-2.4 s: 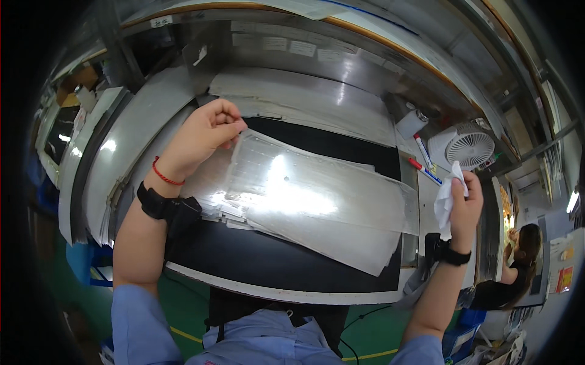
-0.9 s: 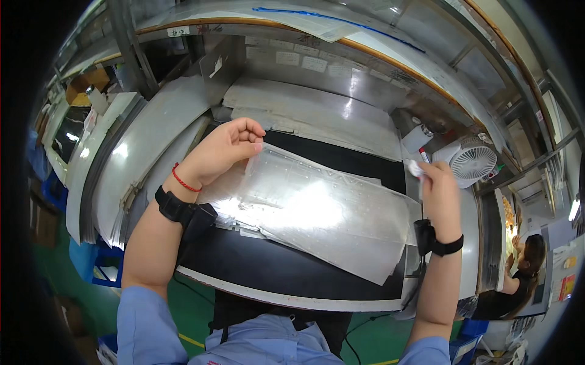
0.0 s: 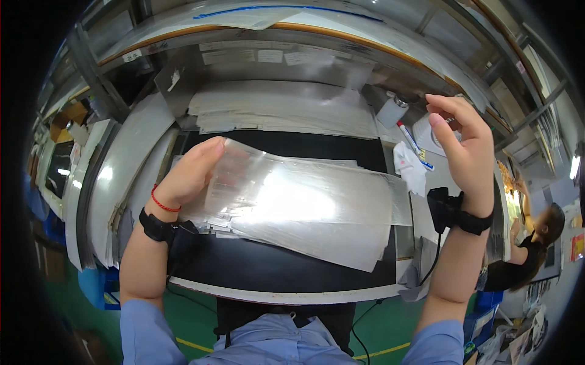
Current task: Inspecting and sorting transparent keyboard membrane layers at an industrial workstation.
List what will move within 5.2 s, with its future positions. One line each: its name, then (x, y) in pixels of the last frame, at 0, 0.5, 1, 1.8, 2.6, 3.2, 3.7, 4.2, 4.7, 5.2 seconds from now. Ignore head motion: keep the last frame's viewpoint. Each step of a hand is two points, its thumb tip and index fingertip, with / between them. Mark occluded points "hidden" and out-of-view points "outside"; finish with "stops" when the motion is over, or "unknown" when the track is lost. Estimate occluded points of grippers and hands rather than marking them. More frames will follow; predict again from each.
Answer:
gray cloth: (411, 276) hidden hidden (430, 256) (393, 280) stops
transparent keyboard membrane: (309, 190) (311, 191) (312, 191) (307, 191) (325, 198) stops
left hand: (221, 144)/(238, 156) (220, 142)/(241, 153) (224, 148)/(240, 152) (221, 143)/(242, 152) (279, 237)/(293, 207) (278, 244)/(288, 220) stops
right hand: (434, 120)/(429, 102) (472, 190)/(471, 184) (455, 128)/(447, 122) (419, 269)/(430, 249) (359, 174)/(358, 171) (337, 222)/(334, 214) (337, 223)/(331, 213) (340, 221)/(332, 212) (340, 223)/(332, 214) (329, 225)/(332, 212)

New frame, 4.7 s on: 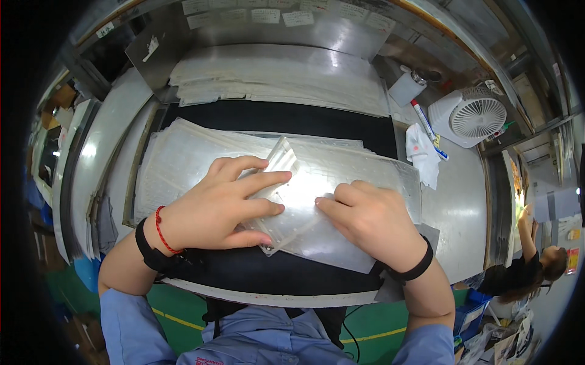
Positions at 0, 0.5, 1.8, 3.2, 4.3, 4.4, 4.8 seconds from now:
transparent keyboard membrane: (321, 190) (320, 190) (323, 191) (301, 156) hidden hidden hidden
left hand: (264, 243)/(275, 212) (265, 243)/(276, 213) (266, 241)/(273, 214) (185, 111)/(189, 118) (177, 101)/(190, 103) stops
right hand: (339, 218)/(330, 207) (326, 220)/(330, 205) (328, 235)/(342, 222) (402, 171)/(403, 163) (367, 235)/(379, 178) (368, 232)/(379, 179) (376, 203)/(397, 152)

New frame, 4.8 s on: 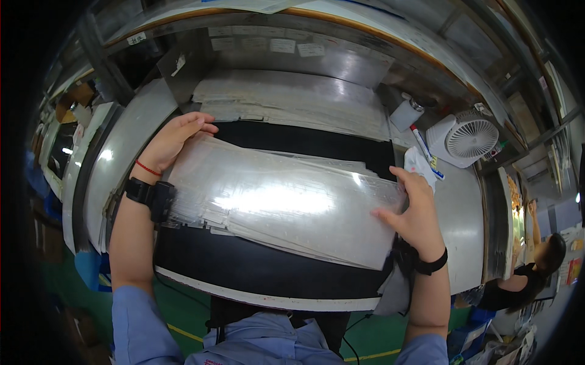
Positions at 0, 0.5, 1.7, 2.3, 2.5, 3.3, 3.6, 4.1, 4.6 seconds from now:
transparent keyboard membrane: hidden hidden (281, 174) (293, 165) (294, 154) (297, 148) (301, 137) (310, 132) (304, 146)
left hand: (203, 119)/(214, 121) (204, 121)/(214, 126) (204, 124)/(206, 109) (203, 116)/(214, 121) (204, 113)/(212, 118) (191, 103)/(202, 106) (183, 103)/(194, 109) (197, 111)/(204, 107) (192, 144)/(203, 126)
right hand: (376, 217)/(394, 172) (366, 253)/(380, 179) (388, 198)/(393, 176) (393, 191)/(402, 175) (402, 181)/(410, 169) (424, 169)/(416, 172) (434, 170)/(424, 170) (424, 171)/(427, 158) (419, 174)/(419, 170)

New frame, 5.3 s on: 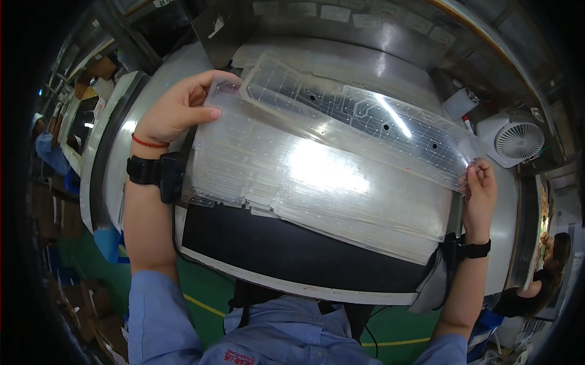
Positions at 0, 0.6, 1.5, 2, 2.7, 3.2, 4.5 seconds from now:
transparent keyboard membrane: (356, 128) (355, 129) (368, 147) (368, 146) (368, 146) (368, 127) (360, 134)
left hand: (224, 116)/(240, 84) (231, 99)/(245, 84) (252, 108)/(262, 97) (252, 109)/(262, 98) (253, 109)/(263, 98) (239, 89)/(248, 85) (250, 93)/(257, 91)
right hand: (471, 169)/(472, 162) (469, 171)/(469, 168) (407, 226)/(414, 190) (406, 231)/(415, 194) (403, 233)/(410, 190) (471, 166)/(467, 168) (456, 173)/(461, 164)

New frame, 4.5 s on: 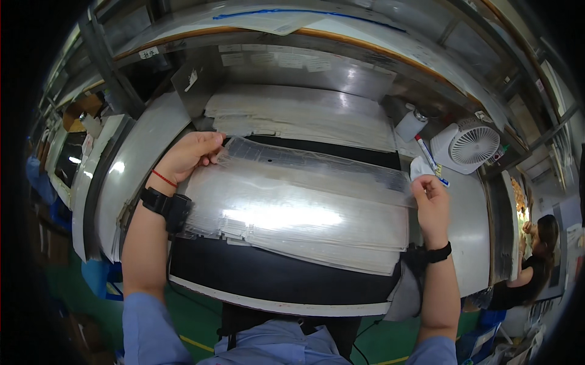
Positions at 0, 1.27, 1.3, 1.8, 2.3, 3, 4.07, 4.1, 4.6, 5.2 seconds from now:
transparent keyboard membrane: (302, 210) (303, 203) (302, 203) (316, 174) (315, 159) (319, 151) (317, 153) (319, 150) (313, 159) hidden
left hand: (221, 140)/(228, 137) (200, 120)/(211, 117) (200, 120)/(212, 117) (220, 138)/(227, 143) (210, 127)/(217, 129) (208, 126)/(217, 119) (205, 126)/(212, 128) (203, 126)/(210, 128) (211, 129)/(217, 127) (195, 117)/(205, 114)
right hand: (411, 189)/(415, 181) (401, 196)/(401, 186) (403, 194)/(403, 185) (414, 184)/(413, 177) (423, 179)/(416, 182) (425, 180)/(421, 173) (430, 180)/(422, 182) (430, 180)/(422, 182) (420, 182)/(423, 167) (396, 198)/(394, 188)

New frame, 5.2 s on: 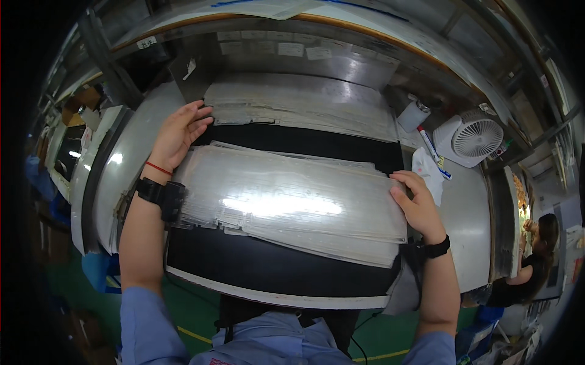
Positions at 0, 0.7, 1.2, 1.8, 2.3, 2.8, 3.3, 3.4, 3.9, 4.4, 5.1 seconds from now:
transparent keyboard membrane: (297, 193) (306, 179) (311, 169) (313, 152) (317, 147) (318, 140) (290, 162) (290, 163) (296, 182) (310, 183) (311, 171)
left hand: (192, 105)/(202, 102) (215, 129)/(222, 127) (216, 126)/(220, 130) (207, 117)/(214, 120) (199, 110)/(208, 111) (207, 122)/(211, 119) (204, 116)/(215, 119) (204, 120)/(213, 123) (191, 104)/(203, 102) (212, 132)/(217, 123) (203, 113)/(218, 128)
right hand: (396, 188)/(395, 178) (416, 175)/(415, 166) (422, 173)/(420, 165) (422, 171)/(414, 173) (432, 172)/(426, 166) (431, 172)/(429, 168) (434, 171)/(421, 169) (433, 169)/(420, 168) (417, 172)/(408, 165) (442, 167)/(415, 162) (422, 173)/(417, 166)

